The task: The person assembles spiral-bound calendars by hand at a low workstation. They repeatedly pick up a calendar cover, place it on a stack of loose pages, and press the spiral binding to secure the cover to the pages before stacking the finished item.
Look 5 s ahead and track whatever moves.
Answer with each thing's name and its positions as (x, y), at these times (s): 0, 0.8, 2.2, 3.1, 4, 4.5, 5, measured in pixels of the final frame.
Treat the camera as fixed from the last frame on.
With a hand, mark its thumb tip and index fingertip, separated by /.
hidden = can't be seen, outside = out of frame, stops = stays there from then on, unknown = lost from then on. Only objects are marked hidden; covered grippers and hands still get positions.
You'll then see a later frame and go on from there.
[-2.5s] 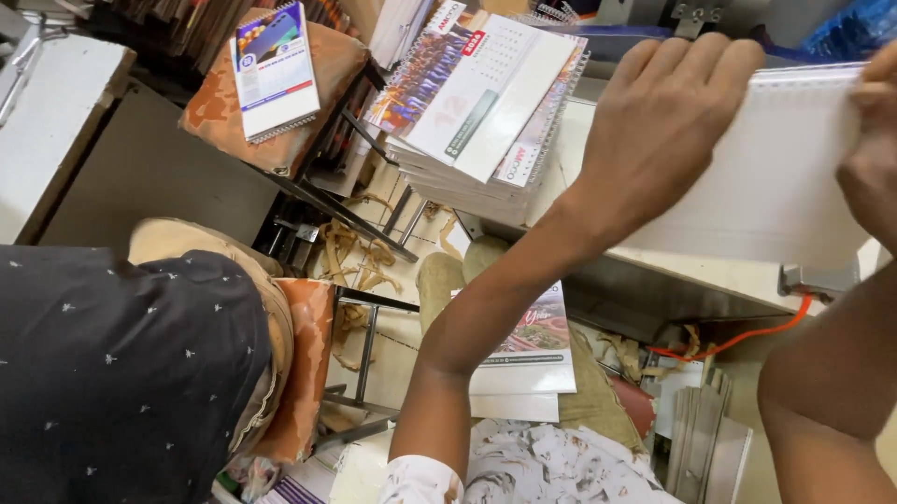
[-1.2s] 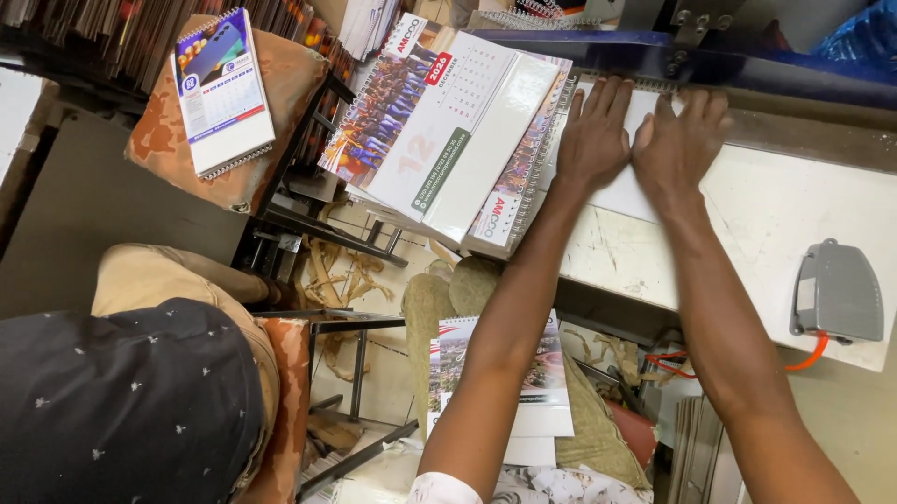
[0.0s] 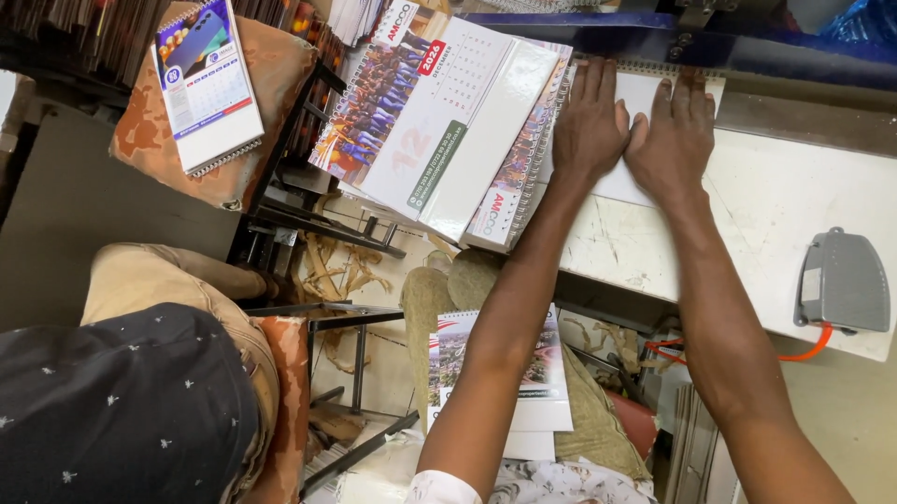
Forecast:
spiral-bound desk calendar: (634, 136) (634, 132) (627, 124) (625, 126) (659, 270) (493, 381) (514, 384)
left hand: (622, 102)/(610, 59) (624, 96)/(604, 61) (600, 192)/(600, 160) (601, 182)/(596, 165) (527, 342)/(558, 287) (419, 382)/(397, 349) (435, 225)/(456, 264)
right hand: (638, 114)/(667, 81) (641, 114)/(668, 86) (780, 224)/(817, 216) (634, 191)/(607, 196) (705, 385)/(732, 311) (625, 420)/(604, 371) (509, 419)/(488, 386)

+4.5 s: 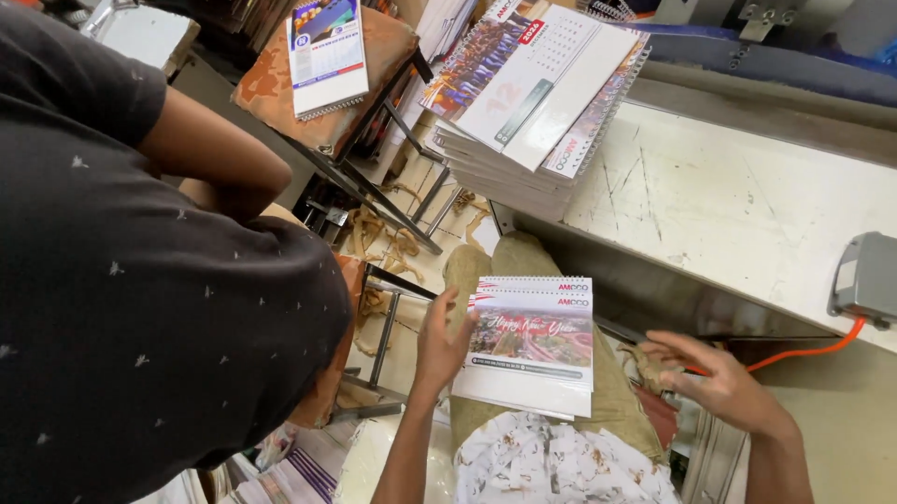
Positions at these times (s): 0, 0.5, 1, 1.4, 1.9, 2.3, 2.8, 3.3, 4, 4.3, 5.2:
spiral-bound desk calendar: (530, 350) (552, 356) stops
spiral-bound desk calendar: (526, 77) (528, 82) (664, 130) (754, 214) (724, 210) (745, 227) (730, 250) (683, 198) (688, 150) stops
left hand: (477, 308)/(456, 286) (530, 150)/(537, 194) (524, 237)/(535, 204) (616, 246)/(685, 228) (704, 177)/(707, 186) (708, 199)/(697, 203) (719, 168)/(729, 169) (652, 133)/(681, 104) (684, 120)/(692, 83) stops
right hand: (665, 373)/(647, 335) (572, 319)/(555, 291) (781, 275)/(690, 196) (802, 233)/(823, 221) (720, 201)/(731, 182) (807, 221)/(809, 223) (817, 195)/(833, 197) (731, 134)/(734, 138) (737, 98)/(743, 87) (713, 122)/(733, 104) (714, 121)/(731, 100)

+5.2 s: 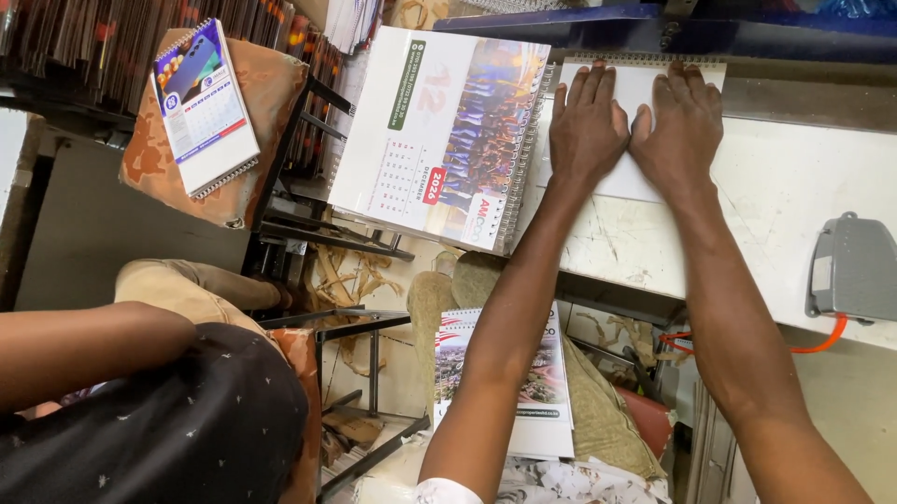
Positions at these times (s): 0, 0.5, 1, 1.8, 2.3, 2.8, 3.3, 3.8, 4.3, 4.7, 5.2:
spiral-bound desk calendar: (635, 132) (633, 128) (631, 125) (621, 121) (629, 117) (628, 120) (627, 117) (765, 176) (529, 370) (522, 402) (522, 402)
left hand: (616, 105)/(609, 68) (614, 104)/(607, 69) (610, 96)/(604, 60) (608, 186)/(608, 156) (606, 189)/(604, 161) (605, 190)/(598, 159) (608, 201)/(605, 181) (546, 301)/(562, 298) (444, 428)/(425, 376) (455, 358)/(452, 346) (477, 242)/(472, 231)
right hand: (645, 109)/(659, 81) (635, 107)/(664, 71) (635, 106)/(672, 73) (628, 107)/(661, 65) (833, 194)/(869, 193) (807, 205)/(858, 187) (675, 168)/(642, 166) (833, 344)/(849, 251) (602, 497)/(575, 475) (603, 422)/(596, 421) (534, 394)/(517, 382)

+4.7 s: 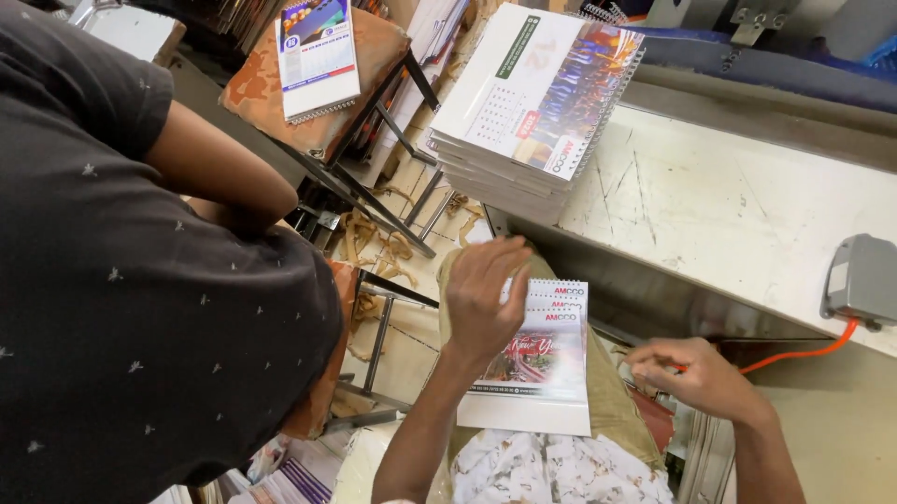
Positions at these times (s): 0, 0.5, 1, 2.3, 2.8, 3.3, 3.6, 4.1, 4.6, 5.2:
spiral-bound desk calendar: (537, 92) (538, 87) (521, 117) (693, 228) (702, 155) (707, 145) (707, 140) stops
left hand: (526, 266)/(529, 250) (564, 172)/(560, 164) (508, 202)/(498, 205) (644, 153)/(666, 148) (675, 135)/(694, 110) (696, 109)/(702, 90) (701, 105)/(699, 74) (673, 165)/(679, 131) (668, 183)/(672, 157) (666, 177)/(667, 156)
right hand: (636, 369)/(625, 374) (587, 317)/(570, 308) (589, 176)/(585, 153) (746, 164)/(741, 178) (753, 98)/(744, 125) (735, 116)/(754, 102) (733, 109)/(753, 85) (736, 105)/(756, 80) (697, 167)/(717, 137) (848, 218)/(882, 217)

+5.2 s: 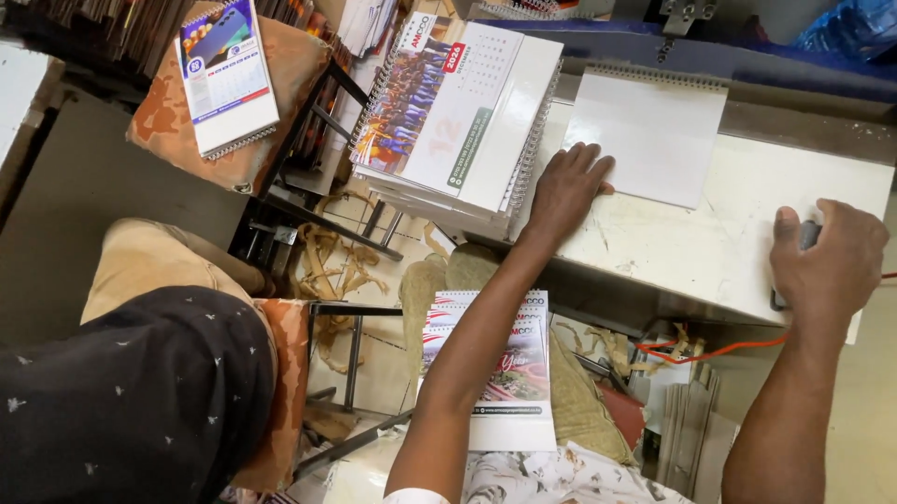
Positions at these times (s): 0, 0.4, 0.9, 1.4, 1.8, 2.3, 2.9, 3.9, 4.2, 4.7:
spiral-bound desk calendar: (645, 136) (643, 139) (651, 159) (665, 204) (618, 287) (566, 329) (484, 362) stops
spiral-bound desk calendar: (457, 112) (457, 112) (457, 112) (457, 112) (457, 112) (457, 112) (457, 112) (718, 158) (698, 235) (691, 246)
left hand: (609, 184)/(607, 164) (609, 186)/(606, 166) (575, 261)/(571, 268) (488, 300)/(547, 262) (498, 301)/(489, 240) (462, 375)/(443, 323) (370, 220)/(344, 198) (711, 317)/(724, 319) (649, 226)/(676, 227) (657, 238)/(661, 244)
right hand: (787, 214)/(819, 209) (785, 227)/(752, 231) (674, 193)/(662, 201) (682, 324)/(701, 269) (657, 410)/(649, 417) (608, 410)/(601, 392) (518, 390)/(497, 349) (798, 237)/(807, 222) (730, 239)/(719, 218) (718, 247)/(732, 253)

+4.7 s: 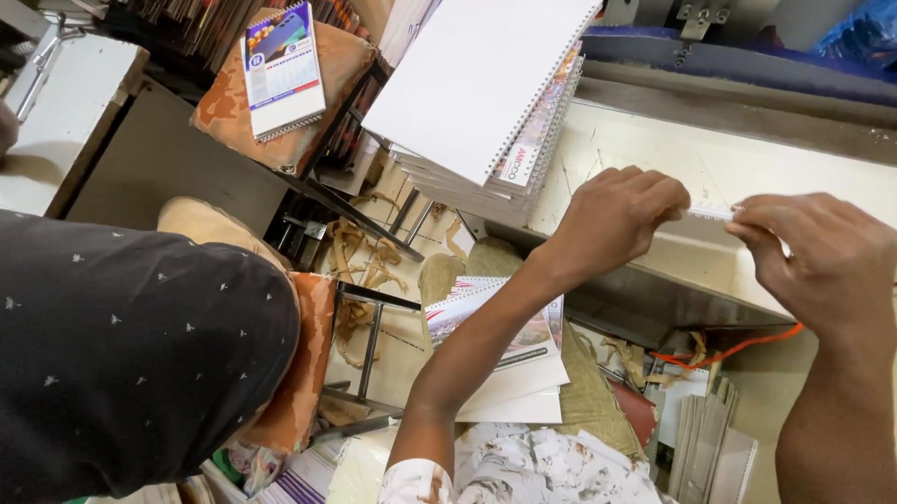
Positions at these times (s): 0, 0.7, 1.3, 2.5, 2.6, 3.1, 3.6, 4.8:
spiral-bound desk calendar: (704, 224) (644, 235) (643, 235) (643, 139) (642, 140) (649, 136) stops
left hand: (669, 206)/(672, 211) (624, 167)/(630, 170) (626, 169)/(631, 169) (620, 116)/(637, 91) (621, 112)/(635, 84) (635, 103)/(640, 75) (624, 186)/(633, 153) (629, 181)/(632, 153)
right hand: (726, 214)/(740, 219) (667, 172)/(667, 178) (668, 173)/(667, 179) (677, 79)/(662, 101) (673, 80)/(661, 98) (662, 103)/(673, 79) (656, 106)/(670, 81) (792, 217)/(776, 214)

